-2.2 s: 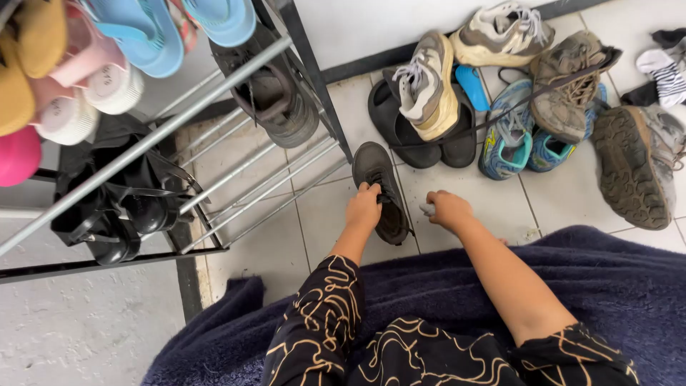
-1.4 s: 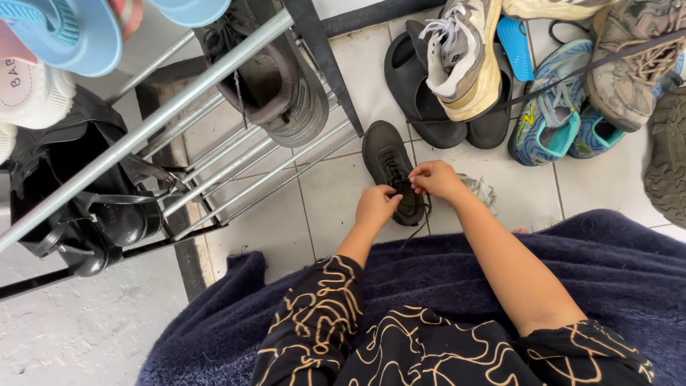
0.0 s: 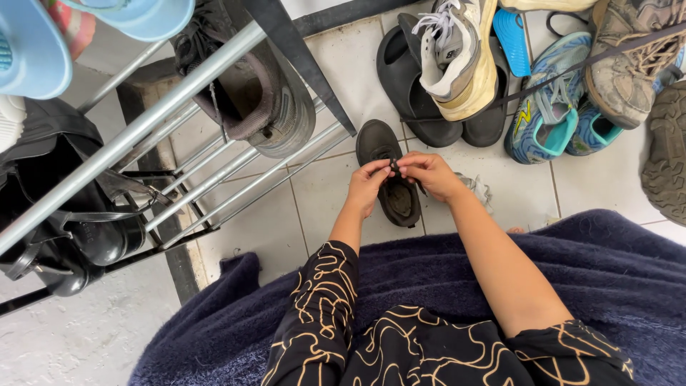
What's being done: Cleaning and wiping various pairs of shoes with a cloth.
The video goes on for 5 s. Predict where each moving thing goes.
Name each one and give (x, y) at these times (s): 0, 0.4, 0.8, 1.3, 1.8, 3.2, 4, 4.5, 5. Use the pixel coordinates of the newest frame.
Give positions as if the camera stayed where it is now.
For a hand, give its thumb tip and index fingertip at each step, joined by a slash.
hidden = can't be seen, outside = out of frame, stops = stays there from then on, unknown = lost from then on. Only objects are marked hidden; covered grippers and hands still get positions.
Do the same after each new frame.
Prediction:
dark gray lace-up sneaker: (387, 172) (389, 171) (388, 170) (390, 166) (386, 166) (420, 154) (408, 158) (408, 138) (408, 134)
light gray cloth: (476, 193) (476, 193) (476, 193) (476, 193) (449, 186) (401, 256) (426, 225) (428, 238) (428, 250)
left hand: (390, 168)/(392, 160) (394, 177)/(394, 168) (391, 173)/(388, 170) (385, 181)/(379, 180) (382, 190)/(391, 190) (345, 198)/(406, 178) (349, 200)/(410, 184) (369, 191)/(405, 172) (375, 186)/(396, 170)
right hand: (402, 170)/(397, 165) (397, 173)/(398, 167) (402, 173)/(396, 172) (414, 165)/(411, 161) (439, 184)/(454, 158) (407, 249)/(386, 242) (437, 231)/(420, 223) (432, 234)/(414, 236) (433, 244)/(413, 251)

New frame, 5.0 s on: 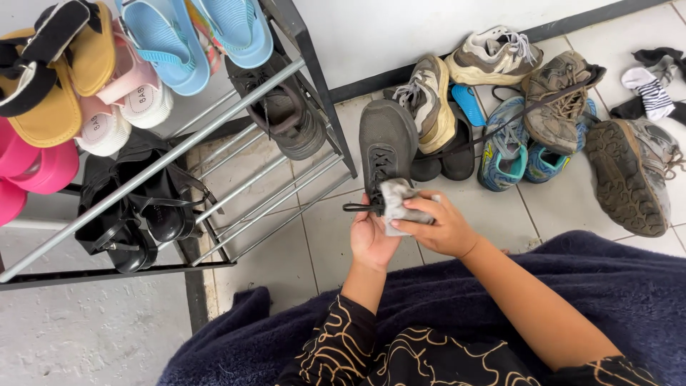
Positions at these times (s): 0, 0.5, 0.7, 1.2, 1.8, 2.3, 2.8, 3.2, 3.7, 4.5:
dark gray lace-up sneaker: (387, 153) (396, 173) (391, 186) (393, 194) (396, 180) (419, 172) (407, 196) (384, 194) (401, 169) (394, 146)
light gray cloth: (402, 206) (469, 155) (425, 178) (489, 153) (387, 220) (390, 199) (494, 148) (478, 146) (503, 138) (396, 198)
left hand: (366, 197)/(381, 183) (349, 202)/(387, 182) (381, 219)/(401, 194) (421, 242)/(407, 217) (427, 241)/(425, 213) (436, 250)/(426, 204) (429, 255)/(408, 201) (409, 237)/(391, 197) (361, 212)/(383, 182) (369, 199)/(387, 183)
right hand: (412, 224)/(395, 223) (477, 169)/(483, 138) (425, 206)/(420, 174) (486, 161)/(486, 132) (398, 243)/(382, 234) (402, 226)/(384, 213) (505, 156)/(504, 121) (480, 165)/(481, 132) (508, 149)/(518, 115) (422, 214)/(403, 203)

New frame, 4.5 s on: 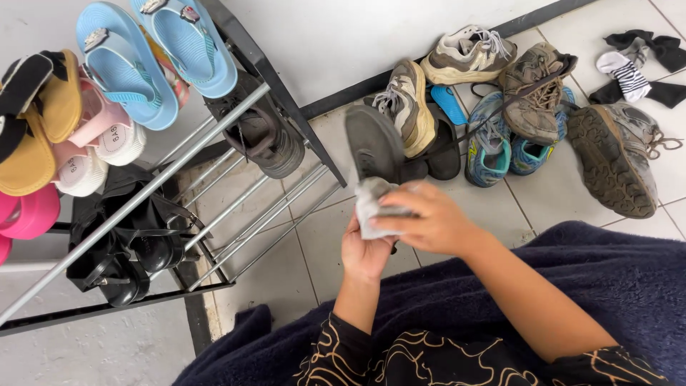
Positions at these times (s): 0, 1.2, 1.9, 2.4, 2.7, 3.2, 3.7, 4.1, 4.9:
dark gray lace-up sneaker: (375, 155) (380, 187) (396, 190) (391, 185) (389, 195) (389, 194) (386, 184) (386, 174) (407, 179)
light gray cloth: (376, 208) (408, 162) (451, 204) (448, 195) (432, 188) (415, 200) (470, 169) (397, 211) (396, 249)
left hand: (356, 210)/(372, 192) (356, 208)/(376, 198) (379, 200)/(378, 178) (365, 200)/(367, 188) (369, 203)/(374, 190) (379, 206)/(394, 197) (364, 201)/(375, 185) (349, 219)/(388, 206) (343, 218)/(394, 212)
right hand: (406, 221)/(385, 213) (403, 157)/(407, 138) (448, 233)/(437, 202) (440, 214)/(437, 193) (423, 210)/(436, 190) (415, 222)/(411, 212) (475, 191)/(480, 157) (413, 230)/(391, 208) (430, 260)/(403, 264)

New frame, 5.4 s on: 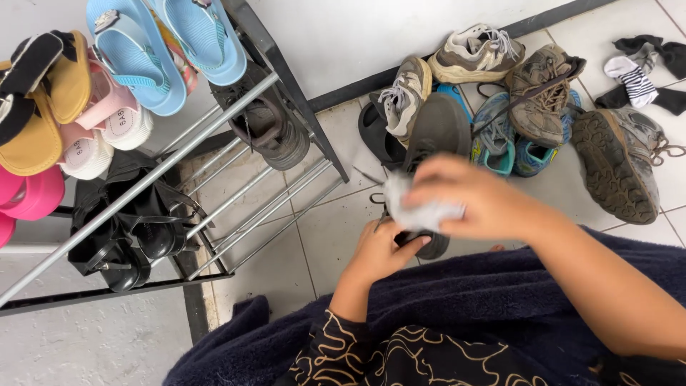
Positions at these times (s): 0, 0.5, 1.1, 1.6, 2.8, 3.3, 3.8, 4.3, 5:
dark gray lace-up sneaker: (434, 150) (439, 170) (424, 173) (410, 170) (398, 195) (394, 191) (402, 184) (401, 198) (436, 180)
light gray cloth: (416, 206) (485, 100) (449, 125) (453, 143) (422, 241) (444, 189) (397, 234) (499, 160) (466, 174)
left hand: (426, 242)/(420, 227) (426, 238)/(433, 232) (433, 232)/(423, 221) (412, 219)/(402, 219) (348, 187)/(381, 181) (358, 205)/(365, 197) (360, 220)/(378, 202) (353, 223)/(367, 207) (452, 273)/(447, 265)
right hand: (443, 212)/(418, 184) (491, 129)/(483, 91) (451, 158)/(450, 123) (449, 154)/(449, 122) (428, 259)/(416, 241) (445, 200)/(458, 179) (400, 248)/(410, 226) (506, 156)/(516, 139) (449, 175)/(437, 171)

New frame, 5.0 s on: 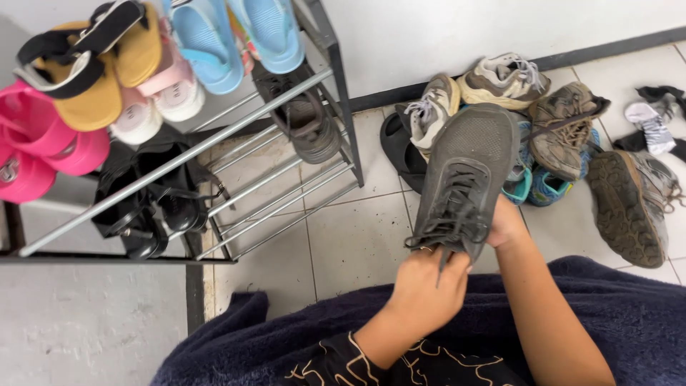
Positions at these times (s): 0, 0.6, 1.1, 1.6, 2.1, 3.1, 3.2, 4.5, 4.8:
dark gray lace-up sneaker: (463, 182) (319, 207) (240, 136) (241, 141) (238, 136) (265, 125) (264, 125) (253, 140) (253, 140)
dark gray lace-up sneaker: (300, 109) (300, 109) (300, 109) (302, 103) (278, 116) (313, 111) (315, 110) (301, 117) (301, 117)
light gray cloth: (489, 183) (459, 190) (341, 160) (322, 149) (303, 171) (331, 162) (332, 163) (441, 181) (442, 169)
left hand: (467, 275)/(463, 266) (352, 295)/(340, 260) (288, 164)/(265, 145) (264, 197)/(244, 166) (268, 182)/(249, 149) (300, 173)/(277, 136) (302, 172)/(269, 133) (418, 233)/(426, 205) (415, 199)/(405, 175)
right hand: (470, 183)/(457, 178) (475, 171)/(458, 152) (342, 178)/(331, 144) (330, 165)/(317, 140) (315, 184)/(296, 162) (342, 179)/(327, 152) (342, 181)/(327, 152) (446, 168)/(446, 149) (445, 156)/(445, 138)

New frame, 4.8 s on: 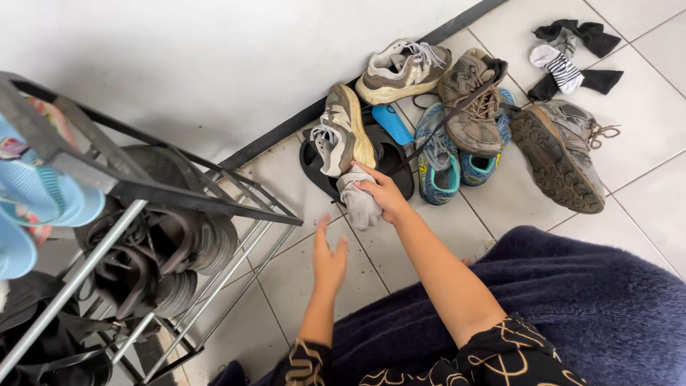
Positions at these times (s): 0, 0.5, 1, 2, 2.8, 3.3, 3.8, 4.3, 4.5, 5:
light gray cloth: (359, 197) (388, 199) (403, 186) (363, 224) (284, 255) (313, 227) (320, 227) (339, 203) (297, 261) (306, 280)
gray and cream sneaker: (343, 131) (359, 115) (424, 109) stops
black ballet flat: hidden hidden (349, 131) (317, 168) (316, 297) (323, 294) (333, 291) (325, 289) (326, 295) (318, 281)
left hand: (344, 238)/(326, 216) (376, 166)/(375, 153) (368, 192)/(364, 186) (302, 194)/(296, 199) (281, 294)/(333, 274) (291, 294)/(342, 283) (306, 288)/(344, 279) (308, 292)/(317, 267) (305, 287)/(319, 264) (289, 281)/(333, 270)
right hand: (356, 184)/(351, 163) (386, 188)/(393, 157) (422, 177)/(428, 178) (368, 208)/(364, 186) (300, 264)/(275, 239) (332, 242)/(298, 241) (340, 245)/(305, 233) (354, 228)/(320, 217) (323, 287)/(286, 295) (320, 298)/(290, 300)

